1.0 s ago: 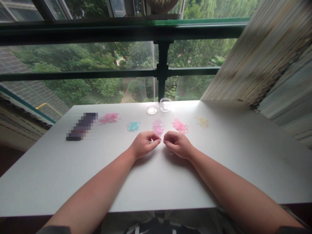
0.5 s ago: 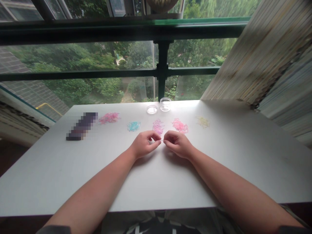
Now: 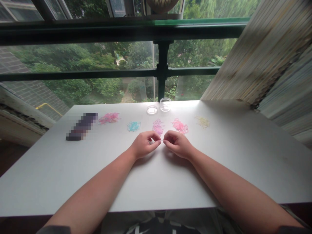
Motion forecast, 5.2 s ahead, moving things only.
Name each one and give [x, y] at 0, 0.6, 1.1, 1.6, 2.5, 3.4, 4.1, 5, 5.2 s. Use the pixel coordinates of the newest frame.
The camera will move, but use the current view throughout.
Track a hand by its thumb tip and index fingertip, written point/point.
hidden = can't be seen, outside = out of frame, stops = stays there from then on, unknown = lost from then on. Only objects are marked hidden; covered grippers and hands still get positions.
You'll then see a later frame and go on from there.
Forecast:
small purple rubber band: [162, 141] [162, 140] [161, 139] [155, 134] [156, 132] hidden hidden hidden hidden
left hand: [160, 142]/[160, 142] [159, 141]/[160, 141] [158, 140]/[160, 140] [153, 135]/[154, 135] [153, 133]/[156, 132] [138, 127]/[140, 123] [108, 128]/[100, 122] [111, 129]/[106, 124] [108, 130]/[102, 123]

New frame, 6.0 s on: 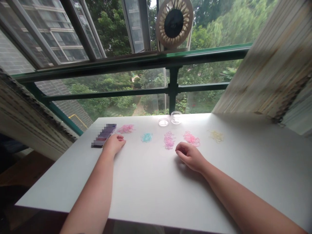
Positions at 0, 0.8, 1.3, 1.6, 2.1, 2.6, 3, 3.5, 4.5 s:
small pink rubber band: [125, 140] [173, 147] [176, 150] [176, 152] [174, 151] stops
left hand: [125, 142]/[123, 139] [172, 147]/[169, 144] [174, 152]/[172, 153] [173, 154]/[172, 154] [171, 155]/[171, 152] [169, 153]/[170, 153] [169, 154]/[169, 155] stops

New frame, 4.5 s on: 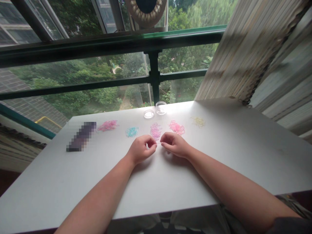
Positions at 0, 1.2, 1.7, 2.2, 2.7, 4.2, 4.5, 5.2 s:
small pink rubber band: [158, 143] [173, 129] [179, 127] [179, 125] hidden hidden hidden hidden
small pinkish-purple rubber band: hidden hidden hidden hidden hidden hidden [112, 128] [141, 131]
left hand: [155, 146]/[155, 147] [154, 146]/[155, 147] [154, 146]/[154, 147] [154, 145]/[155, 147] [151, 143]/[152, 144] [121, 130]/[118, 127] [117, 130]/[115, 126] [139, 133]/[140, 132]
right hand: [162, 145]/[162, 144] [176, 131]/[174, 132] [182, 128]/[179, 129] [184, 127]/[179, 127] [176, 129]/[175, 132] [165, 146]/[165, 148] stops

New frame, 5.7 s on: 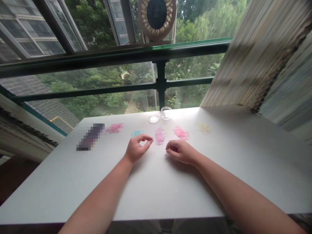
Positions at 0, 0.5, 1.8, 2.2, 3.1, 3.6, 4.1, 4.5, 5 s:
small pinkish-purple rubber band: [153, 140] [163, 147] [164, 150] stops
left hand: [151, 142]/[152, 140] [160, 148]/[162, 147] [160, 151]/[161, 151] [162, 153]/[165, 150] [162, 153]/[163, 151] [161, 151]/[162, 151] stops

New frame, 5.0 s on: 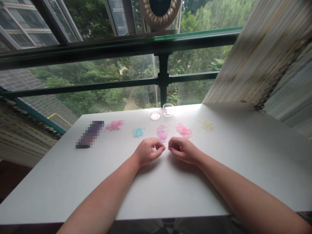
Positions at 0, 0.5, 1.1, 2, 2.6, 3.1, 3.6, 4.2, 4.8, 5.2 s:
small pinkish-purple rubber band: [167, 148] [167, 148] [168, 150] [166, 153] [161, 142] [160, 137] [160, 137] hidden hidden hidden
left hand: [163, 149]/[165, 150] [164, 149]/[165, 151] [165, 152]/[165, 150] [162, 157]/[162, 157] [159, 143]/[159, 144] [158, 139]/[160, 139] [155, 140]/[160, 137] [157, 142]/[155, 144] [136, 131]/[137, 132] [111, 133]/[112, 131]

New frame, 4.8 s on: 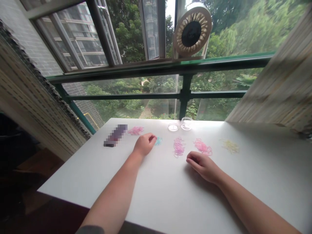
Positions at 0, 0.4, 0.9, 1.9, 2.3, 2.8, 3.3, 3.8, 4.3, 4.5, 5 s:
small pink rubber band: hidden hidden hidden [133, 133] [132, 133] [132, 133] [161, 140] [184, 152] [184, 154] stops
left hand: [155, 138]/[155, 139] [132, 137]/[133, 135] [139, 135]/[141, 133] [133, 134]/[134, 131] [133, 135]/[134, 130] [132, 131]/[133, 131] [160, 142]/[160, 141] [184, 153]/[182, 150] [184, 157]/[184, 155] [184, 157]/[184, 155] [184, 159]/[185, 157]
right hand: [188, 160]/[190, 165] [187, 161]/[190, 165] [186, 162]/[189, 166] [187, 161]/[190, 166] [187, 161]/[190, 166] [187, 162]/[190, 166] [187, 162]/[188, 164] [189, 157]/[187, 150] [188, 160]/[187, 156] stops

